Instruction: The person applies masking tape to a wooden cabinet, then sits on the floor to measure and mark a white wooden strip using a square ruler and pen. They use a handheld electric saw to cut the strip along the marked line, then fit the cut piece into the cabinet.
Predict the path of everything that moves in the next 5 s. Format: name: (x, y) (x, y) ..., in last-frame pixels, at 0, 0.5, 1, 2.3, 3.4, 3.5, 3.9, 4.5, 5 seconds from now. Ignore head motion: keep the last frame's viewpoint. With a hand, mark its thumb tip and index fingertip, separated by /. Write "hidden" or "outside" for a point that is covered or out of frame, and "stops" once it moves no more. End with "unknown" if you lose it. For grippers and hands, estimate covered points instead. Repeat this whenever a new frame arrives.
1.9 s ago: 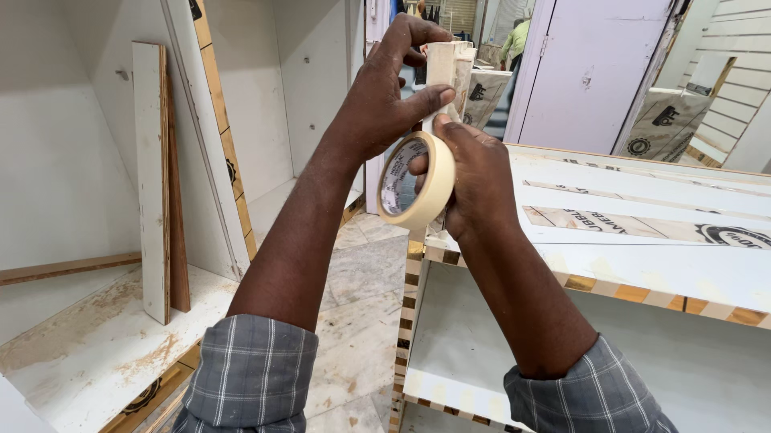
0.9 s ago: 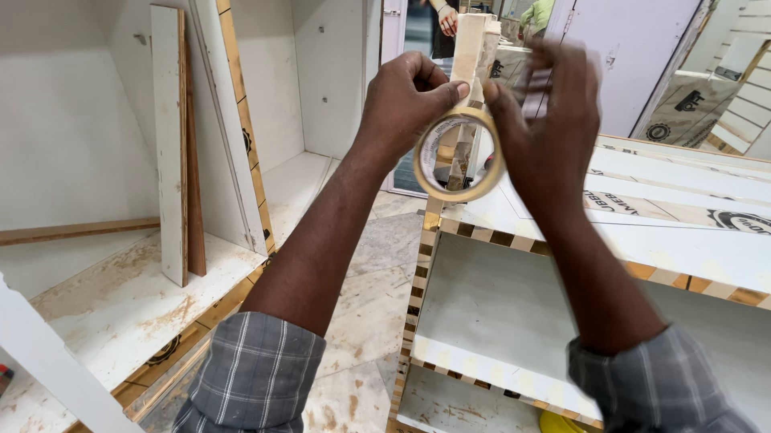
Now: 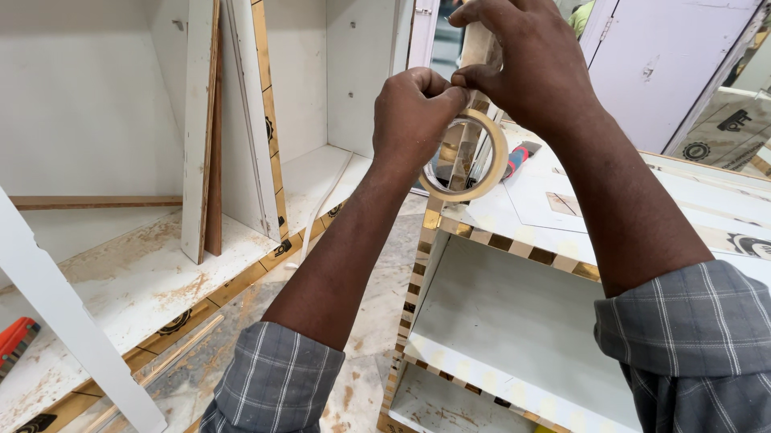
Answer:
roll of masking tape: (463, 156) (471, 198) (436, 261) (458, 200) (562, 341) (562, 341) (567, 345) (599, 226) (602, 223)
left hand: (463, 93)/(452, 106) (466, 145)/(452, 151) (435, 209)/(429, 214) (469, 135)/(457, 140) (575, 347)/(562, 329) (572, 348)/(559, 334) (577, 354)/(533, 284) (446, 159)/(429, 147) (439, 179)/(424, 166)
right hand: (456, 77)/(464, 20) (458, 84)/(482, 7) (467, 33)/(479, 5) (468, 78)/(481, 11) (558, 380)/(560, 370) (556, 382)/(558, 367) (550, 392)/(567, 374) (624, 251)/(617, 221) (580, 280)/(606, 253)

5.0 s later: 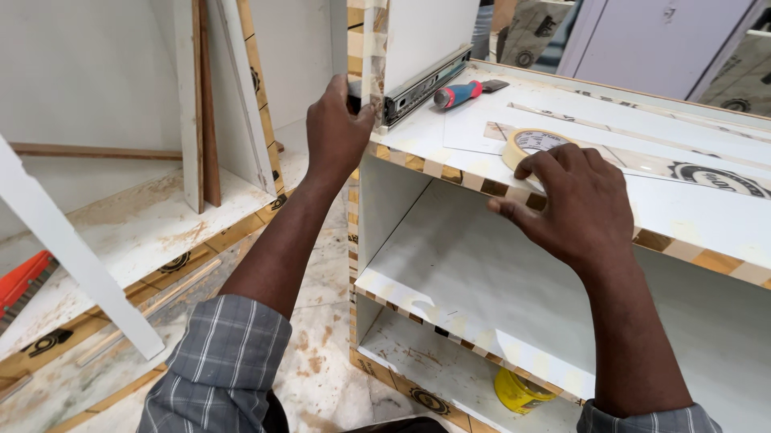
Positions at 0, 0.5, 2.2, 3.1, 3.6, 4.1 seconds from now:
roll of masking tape: (536, 152) (540, 148) (604, 184) stops
left hand: (373, 107)/(357, 93) (367, 123)/(352, 105) unknown
right hand: (499, 205)/(529, 179) (526, 208)/(529, 173) (574, 233)/(532, 172) (553, 217)/(520, 158) (535, 212)/(523, 161) (550, 214)/(538, 160)

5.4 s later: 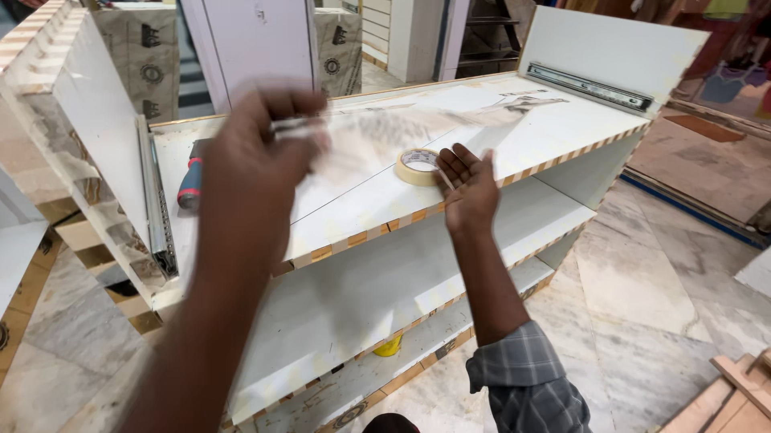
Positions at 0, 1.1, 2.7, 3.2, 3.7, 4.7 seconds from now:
wide printed laminate strip: (416, 124) (585, 328) outside outside outside outside
left hand: (315, 151)/(314, 118) (397, 277)/(388, 236) (391, 268)/(369, 248) (455, 375)/(456, 300) outside outside
right hand: (488, 153)/(456, 144) outside outside unknown

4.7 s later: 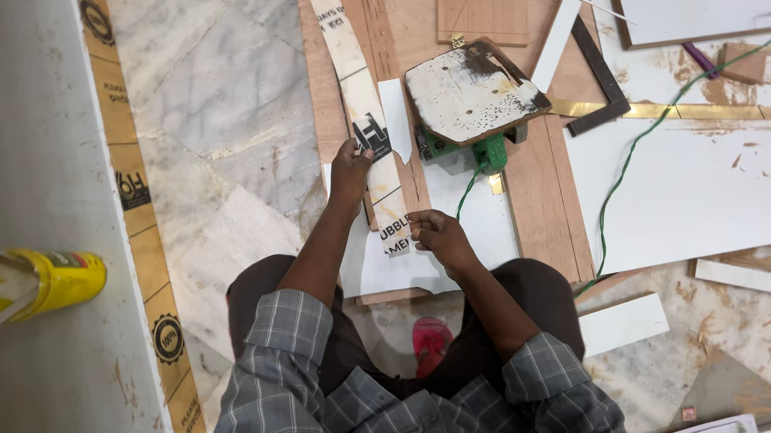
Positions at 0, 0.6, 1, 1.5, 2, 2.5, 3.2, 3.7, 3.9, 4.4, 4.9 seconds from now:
wide printed laminate strip: (343, 48) (349, 76) (349, 88) (341, 81) (367, 75) (363, 36) (358, 65) (364, 95) (365, 105) stops
left hand: (373, 151)/(373, 145) (387, 171)/(374, 164) (383, 171)/(366, 159) (351, 103)/(333, 77) (370, 98)/(356, 64) (381, 122)/(359, 99) (394, 189)/(379, 158) (378, 198)/(363, 175) (377, 198)/(365, 173) (379, 205)/(365, 166) (381, 214)/(364, 165)
right hand: (413, 231)/(409, 218) (421, 229)/(418, 220) (423, 232)/(421, 224) (413, 231)/(412, 222) (413, 225)/(413, 217) (419, 239)/(418, 231) (415, 232)/(414, 225) (406, 217)/(402, 209) (410, 222)/(403, 209) (411, 226)/(407, 204) (411, 225)/(406, 202)

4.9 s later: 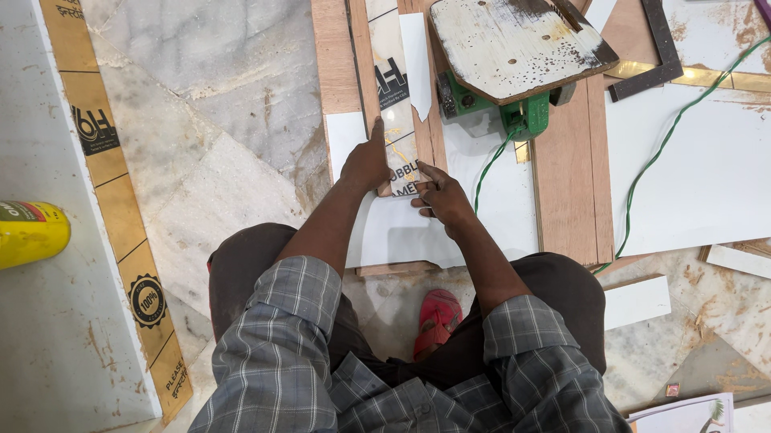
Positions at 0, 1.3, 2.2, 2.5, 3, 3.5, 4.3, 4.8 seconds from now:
wide printed laminate strip: (385, 48) (386, 45) (386, 45) (385, 46) (386, 42) (385, 32) outside outside
left hand: (389, 177)/(374, 118) (389, 175)/(372, 118) (390, 176)/(371, 118) (389, 175)/(371, 116) (389, 173)/(372, 113) (397, 161)/(376, 130) (399, 178)/(381, 139) (404, 149)/(387, 128)
right hand: (424, 193)/(420, 166) (425, 194)/(420, 166) (425, 196)/(420, 173) (427, 198)/(420, 171) (424, 199)/(420, 169) (419, 180)/(421, 164) (401, 130)/(389, 133) (423, 148)/(417, 133)

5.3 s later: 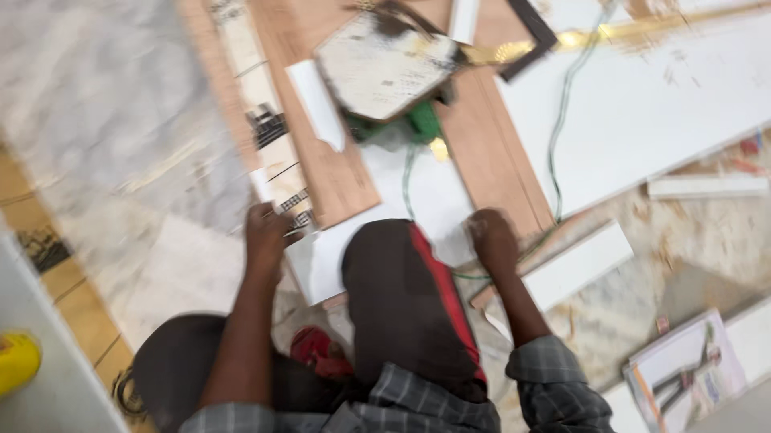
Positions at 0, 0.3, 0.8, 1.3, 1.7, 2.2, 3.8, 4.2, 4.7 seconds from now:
wide printed laminate strip: (247, 60) (263, 37) (286, 134) (241, 32) (222, 32) (208, 37) (207, 93) stops
green electric saw with white base plate: (385, 75) (385, 75) (385, 75) (385, 75) (385, 75) (385, 68) (370, 106) (376, 106) (375, 100)
left hand: (290, 213)/(278, 204) (313, 226)/(299, 217) (301, 214)/(300, 214) (327, 217)/(307, 214) (298, 220)/(283, 217) (317, 239)/(306, 205) (331, 280)/(318, 259) (260, 392)/(252, 385) (301, 288)/(268, 261)
right hand: (465, 224)/(476, 215) (439, 271)/(462, 232) (442, 263)/(458, 232) (372, 193)/(376, 180) (355, 204)/(354, 190) (402, 112)/(415, 91) (400, 125)/(422, 99) (421, 134)/(436, 107) (424, 137)/(435, 111)

